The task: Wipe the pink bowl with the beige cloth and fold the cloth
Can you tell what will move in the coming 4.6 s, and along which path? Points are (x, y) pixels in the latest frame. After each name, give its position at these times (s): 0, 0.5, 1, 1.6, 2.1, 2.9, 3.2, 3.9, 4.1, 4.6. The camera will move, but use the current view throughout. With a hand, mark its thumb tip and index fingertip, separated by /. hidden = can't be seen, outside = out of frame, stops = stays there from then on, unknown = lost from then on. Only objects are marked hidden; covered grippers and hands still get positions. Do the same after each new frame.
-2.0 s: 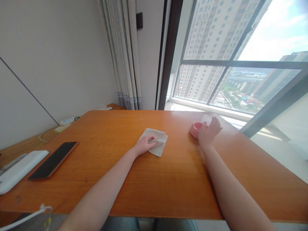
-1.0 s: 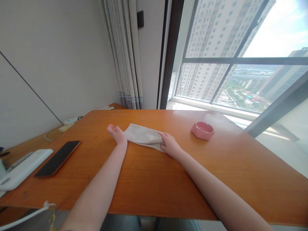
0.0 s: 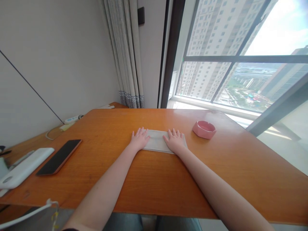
beige cloth: (159, 141) (156, 138) (144, 136) (154, 134) (158, 136) (221, 153) (224, 155) stops
left hand: (150, 136)/(148, 131) (141, 134)/(138, 133) (126, 134)/(124, 128) (160, 141)/(164, 138) (153, 133)/(155, 126) (152, 137)/(151, 131) (151, 137)/(150, 131) (152, 139)/(156, 138) (154, 139)/(156, 139) (155, 139)/(156, 139)
right hand: (164, 136)/(168, 130) (165, 134)/(166, 128) (157, 141)/(160, 133) (159, 144)/(165, 126) (165, 137)/(161, 127) (201, 155)/(205, 149) (204, 143)/(203, 143) (153, 139)/(147, 134) (164, 133)/(160, 124) (195, 129)/(199, 132)

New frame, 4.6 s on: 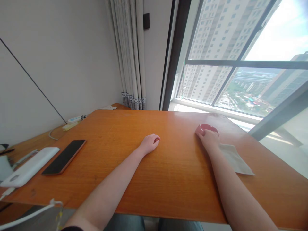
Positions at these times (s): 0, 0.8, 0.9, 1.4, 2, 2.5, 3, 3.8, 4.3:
beige cloth: (232, 158) (232, 158) (232, 158) (232, 158) (224, 157) (143, 151) (95, 156) (91, 156) (91, 156)
pink bowl: (207, 132) (141, 126) (123, 122) (105, 129) stops
left hand: (159, 141)/(160, 141) (141, 136)/(138, 132) (127, 131)/(123, 128) (111, 134)/(107, 132) (115, 131)/(114, 125) (136, 147)/(133, 136) (86, 153)/(84, 146) (160, 137)/(161, 139) (160, 137)/(161, 137)
right hand: (198, 132)/(202, 135) (163, 142)/(163, 129) (165, 140)/(165, 127) (171, 138)/(171, 130) (207, 154)/(208, 157) (156, 141)/(156, 142) (166, 141)/(165, 138) (164, 139)/(160, 138) (163, 139)/(160, 137)

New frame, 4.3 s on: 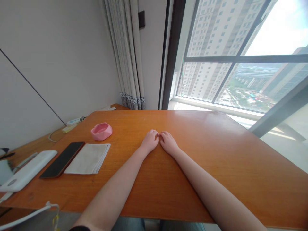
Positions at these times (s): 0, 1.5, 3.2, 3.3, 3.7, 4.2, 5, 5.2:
beige cloth: (89, 158) (89, 158) (138, 135) (152, 135) (179, 115) (158, 136) (158, 138) (156, 138)
pink bowl: (102, 132) (162, 134) (158, 136) (158, 136) (158, 136) (158, 136) (153, 128) (153, 129)
left hand: (158, 137)/(160, 137) (161, 141)/(162, 140) (130, 132)/(134, 127) (143, 130)/(145, 126) (147, 128)/(147, 130) (154, 133)/(151, 129) (153, 132)/(150, 130) (152, 131)/(149, 129)
right hand: (162, 139)/(158, 137) (165, 131)/(165, 128) (166, 126)/(158, 123) (170, 125)/(155, 126) (176, 124)/(173, 117) (158, 139)/(156, 137) (157, 140)/(155, 139) (156, 140)/(155, 141)

